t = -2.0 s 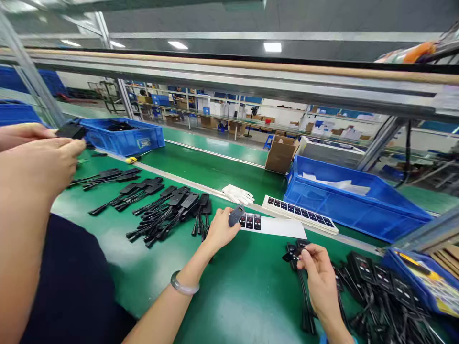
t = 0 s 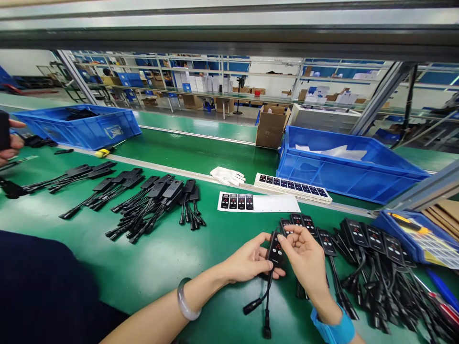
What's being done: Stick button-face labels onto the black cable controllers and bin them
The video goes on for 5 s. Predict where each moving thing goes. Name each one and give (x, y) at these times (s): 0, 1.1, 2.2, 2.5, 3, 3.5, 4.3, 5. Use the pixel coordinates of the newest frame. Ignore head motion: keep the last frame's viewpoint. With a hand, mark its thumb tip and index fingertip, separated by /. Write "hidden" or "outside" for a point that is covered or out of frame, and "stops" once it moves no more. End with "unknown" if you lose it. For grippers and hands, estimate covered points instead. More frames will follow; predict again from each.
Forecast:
black cable controller: (275, 250) (267, 241) hidden hidden hidden hidden hidden hidden
black button-face label: (277, 248) (267, 239) hidden hidden hidden hidden hidden hidden
black cable controller: (309, 226) (309, 226) (309, 226) (309, 226) (296, 229) hidden hidden hidden
left hand: (282, 267)/(279, 246) (270, 240)/(267, 237) (268, 267)/(269, 244) (267, 278)/(274, 228) (268, 281)/(278, 233) (268, 286)/(279, 236) (267, 288)/(270, 221) (263, 278)/(270, 222)
right hand: (281, 235)/(285, 230) (277, 237)/(274, 221) (302, 245)/(304, 245) (289, 255)/(290, 260) (312, 249)/(305, 241) (325, 244)/(326, 236) (282, 268)/(273, 237) (264, 261)/(272, 231)

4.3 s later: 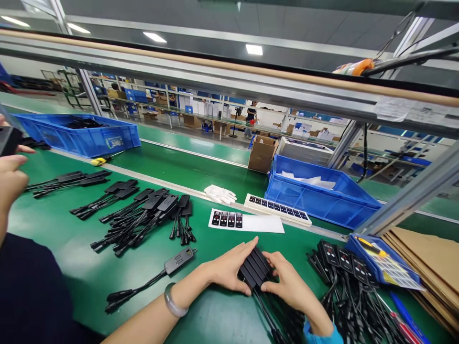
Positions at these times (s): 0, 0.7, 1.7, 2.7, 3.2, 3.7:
bunch of black cable controllers: (255, 269) (250, 269) (266, 255) hidden hidden hidden
left hand: (251, 307)/(257, 240) (248, 296)/(257, 241) (249, 255)/(247, 276) (245, 268)/(250, 245) unknown
right hand: (266, 288)/(259, 257) (249, 283)/(258, 251) (272, 252)/(254, 261) unknown

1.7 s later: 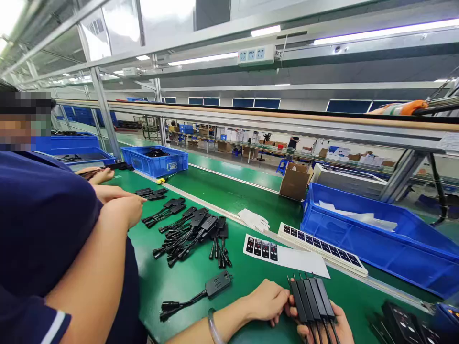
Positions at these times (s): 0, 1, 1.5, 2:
left hand: (289, 294)/(288, 320) (284, 310)/(287, 282) unknown

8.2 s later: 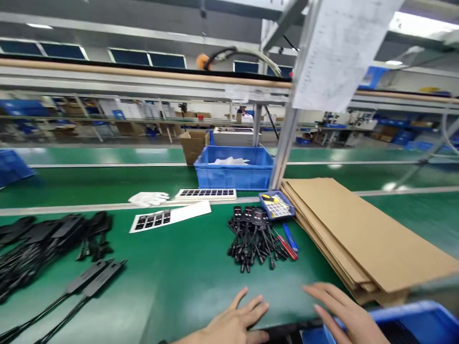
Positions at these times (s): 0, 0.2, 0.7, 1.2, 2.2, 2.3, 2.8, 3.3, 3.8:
bunch of black cable controllers: hidden hidden (231, 221) (205, 236) (186, 264) (186, 266) (186, 269) (186, 270) (180, 270)
left hand: (258, 338)/(268, 335) (239, 320)/(250, 303) (178, 258)/(187, 248) (179, 248)/(188, 233) (172, 292)/(180, 274) (171, 297)/(180, 278) (171, 288)/(173, 277) (171, 289)/(186, 258) (173, 289)/(189, 255)
right hand: (300, 293)/(288, 274) (244, 237)/(248, 222) (238, 238)/(238, 228) (220, 243)/(218, 231) (210, 264)/(208, 263) (212, 262)/(208, 260) (213, 270)/(206, 269) (203, 264)/(202, 267) (239, 239)/(246, 241)

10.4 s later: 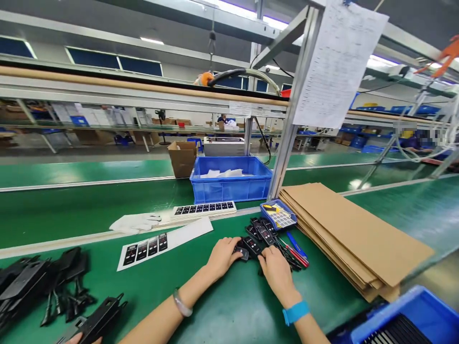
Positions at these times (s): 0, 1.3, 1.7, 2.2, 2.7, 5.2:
bunch of black cable controllers: (247, 248) (238, 267) (240, 267) (238, 265) (242, 249) outside
left hand: (242, 253)/(242, 241) (237, 281)/(247, 258) (236, 284)/(245, 255) (235, 287)/(242, 244) (245, 251)/(246, 234) (248, 267)/(250, 255)
right hand: (263, 255)/(261, 257) (264, 253)/(259, 243) (260, 252)/(257, 248) (242, 281)/(241, 248) (238, 277)/(248, 245) outside

